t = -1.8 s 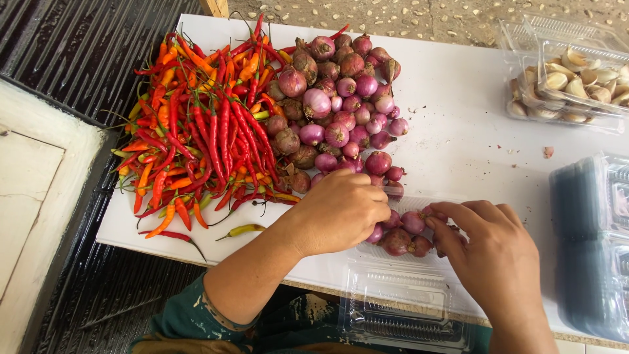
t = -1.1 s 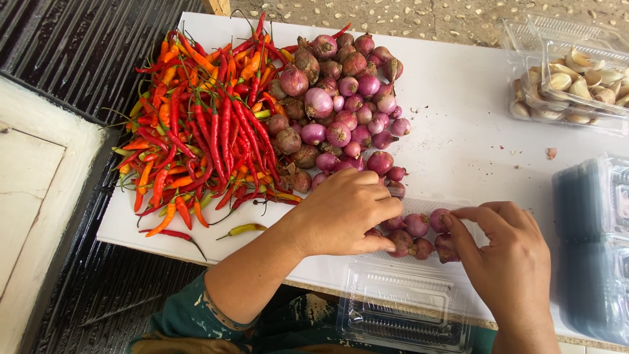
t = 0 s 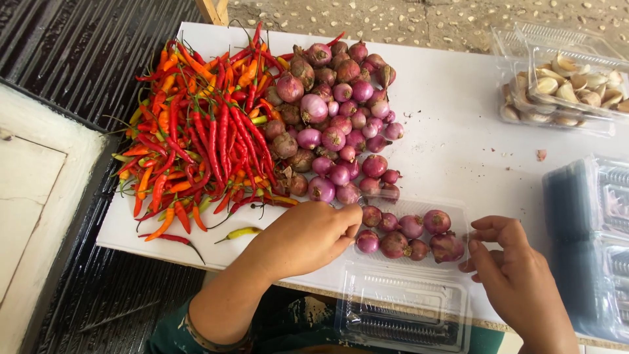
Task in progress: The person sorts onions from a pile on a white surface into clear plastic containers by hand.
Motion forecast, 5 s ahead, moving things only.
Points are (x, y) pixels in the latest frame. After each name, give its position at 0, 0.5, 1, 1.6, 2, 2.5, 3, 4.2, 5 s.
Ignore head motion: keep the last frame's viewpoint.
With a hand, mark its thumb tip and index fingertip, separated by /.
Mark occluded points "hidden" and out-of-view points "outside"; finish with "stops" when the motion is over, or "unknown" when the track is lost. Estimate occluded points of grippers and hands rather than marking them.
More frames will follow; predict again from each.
clear plastic clamshell container: (407, 270) (417, 267) (428, 236) (423, 236) (412, 254) (444, 204) (459, 142) (455, 92) (453, 85)
left hand: (346, 236)/(345, 234) (360, 244)/(355, 239) (383, 229)/(370, 178) (375, 201)/(387, 149) (377, 204)/(402, 167) (327, 118)/(393, 124) (442, 193)/(446, 132) (436, 107)/(401, 59) (425, 74)/(408, 44)
right hand: (475, 248)/(478, 233) (482, 250)/(473, 242) (507, 233)/(517, 224) (531, 240)/(521, 203) (534, 247)/(478, 208) (513, 235)/(493, 192) (476, 198)/(486, 159) (507, 118)/(485, 123) (478, 115)/(483, 119)

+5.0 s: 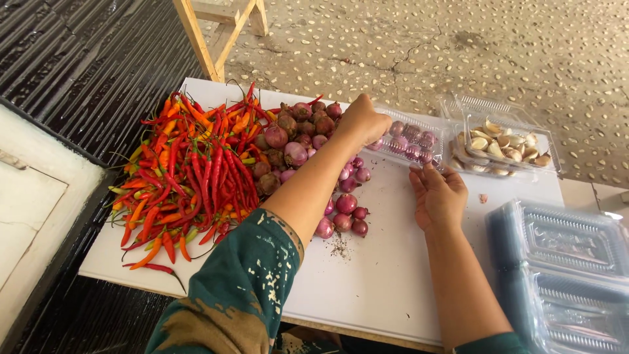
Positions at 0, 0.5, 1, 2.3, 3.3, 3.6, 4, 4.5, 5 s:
left hand: (386, 129)/(372, 105) (382, 128)/(375, 100) (374, 134)/(369, 122) (380, 130)/(372, 121) (358, 130)/(367, 123) (347, 158)/(350, 162) (396, 209)/(395, 196) (504, 322)/(524, 299) (532, 326)/(550, 320)
right hand: (429, 163)/(434, 166) (429, 163)/(436, 167) (434, 172)/(437, 170) (450, 180)/(448, 179) (428, 169)/(424, 157) (388, 178)/(387, 170) (411, 208)/(412, 202) (529, 328)/(540, 308) (544, 353)/(538, 330)

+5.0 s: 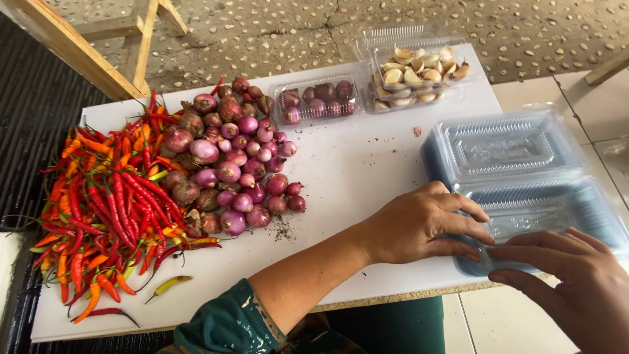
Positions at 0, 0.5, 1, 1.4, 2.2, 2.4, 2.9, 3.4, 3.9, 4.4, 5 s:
clear plastic clamshell container: (526, 187) (533, 190) (532, 191) (531, 190) (530, 190) (573, 171) (302, 187) (239, 252) (152, 248) (277, 293) (289, 277)
left hand: (472, 254)/(490, 242) (478, 266)/(499, 250) (483, 261)/(500, 250) (489, 257)/(502, 251) (518, 243)/(509, 230) (504, 221)/(521, 188) (192, 134)/(269, 109) (233, 234)/(220, 158) (201, 228)/(177, 187) (220, 287)/(197, 294) (254, 188)/(260, 196)
right hand: (498, 275)/(490, 253) (510, 272)/(497, 256) (511, 257)/(506, 257) (514, 270)/(503, 259) (529, 257)/(528, 246) (601, 242)/(596, 236) (347, 302)/(336, 296) (311, 310)/(315, 312) (359, 249)/(376, 184) (326, 232)/(304, 225) (312, 231)/(315, 219)

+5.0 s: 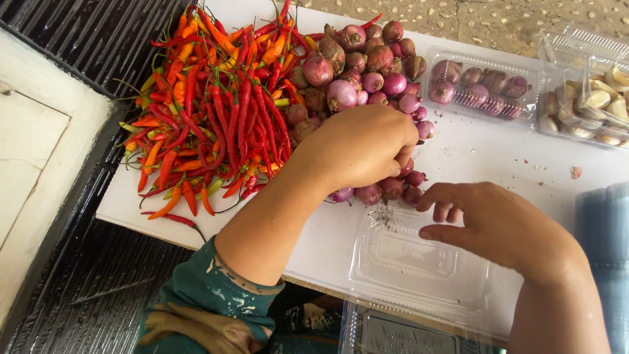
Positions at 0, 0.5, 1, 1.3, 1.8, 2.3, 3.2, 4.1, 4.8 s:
small pointed red shallot: (416, 178) (417, 178) (432, 174) (446, 172) (437, 209) (414, 217) stops
small oval reddish shallot: (413, 196) (413, 195) (423, 206) (430, 213) (443, 227) (390, 228) stops
round pinkish-red shallot: (391, 188) (391, 188) hidden hidden hidden (397, 221) hidden hidden (395, 207)
large dark red shallot: (404, 167) (404, 167) (404, 167) (404, 167) (404, 167) (404, 167) (404, 167) (404, 167) (425, 164)
left hand: (383, 161)/(388, 174) (405, 172)/(400, 174) (389, 171)/(396, 183) (396, 179)/(406, 186) (403, 193)/(409, 175) (394, 218)/(400, 216) (426, 225)/(431, 216) (407, 231)/(417, 223) (388, 187)/(391, 192)
right hand: (423, 233)/(424, 218) (410, 196)/(416, 185) (421, 192)/(419, 175) (438, 200)/(437, 174) (437, 243)/(427, 216) (430, 235)/(421, 206) (456, 208)/(450, 209) (450, 198)/(438, 196) (422, 171)/(411, 156)

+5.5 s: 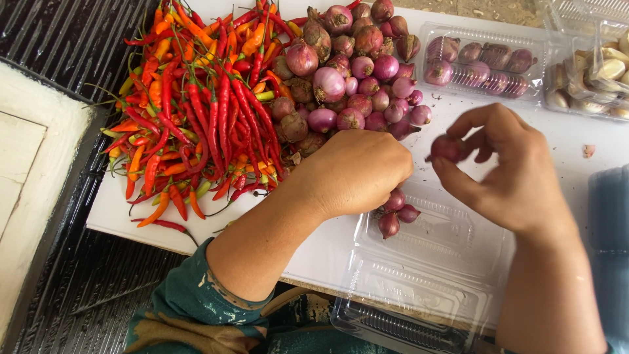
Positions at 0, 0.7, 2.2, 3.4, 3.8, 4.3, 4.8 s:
large dark red shallot: (447, 149) (416, 208) (411, 206) (414, 209) stops
pale pink shallot: hidden hidden (422, 219) (407, 238) stops
small light purple shallot: (420, 115) (420, 115) (420, 115) (420, 115) (420, 115) (425, 131) (430, 146)
left hand: (386, 191)/(378, 192) (383, 192)/(380, 192) (382, 184)/(382, 185) (378, 178)/(382, 190) (377, 168)/(385, 179) (407, 122)/(409, 126) (402, 131)/(399, 133)
right hand: (437, 161)/(454, 138) (429, 207)/(413, 199) (422, 238)/(413, 217) (432, 220)/(418, 215) (437, 156)/(438, 154) (448, 144)/(423, 113) (441, 142)/(432, 122)

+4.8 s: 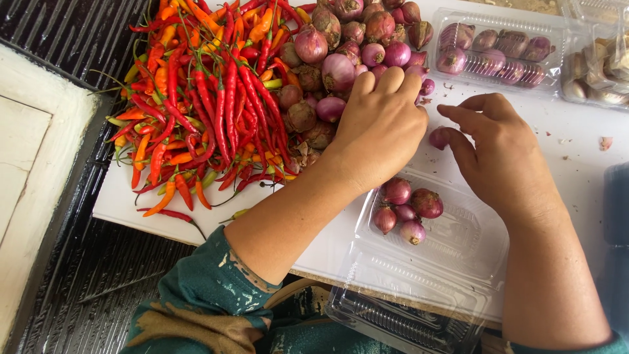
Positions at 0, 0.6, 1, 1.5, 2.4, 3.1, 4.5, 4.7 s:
small light purple shallot: (439, 138) (458, 156) (459, 190) (458, 199) (464, 189) hidden (448, 207) (448, 207)
small purple shallot: hidden hidden hidden (449, 150) (424, 178) (452, 213) (441, 226) (441, 226)
left hand: (411, 121)/(408, 123) (415, 128)/(416, 135) (410, 129)/(410, 135) (446, 156)/(444, 144) (430, 186)/(427, 178) (435, 208)/(454, 219) (427, 137)/(425, 151) (368, 114)/(376, 109)
right hand: (451, 133)/(442, 112) (456, 165)/(457, 151) (456, 205)/(451, 189) (454, 211)/(452, 198) (460, 200)/(464, 191) (472, 181)/(468, 168) (456, 179)/(460, 174) (455, 173)/(457, 174)

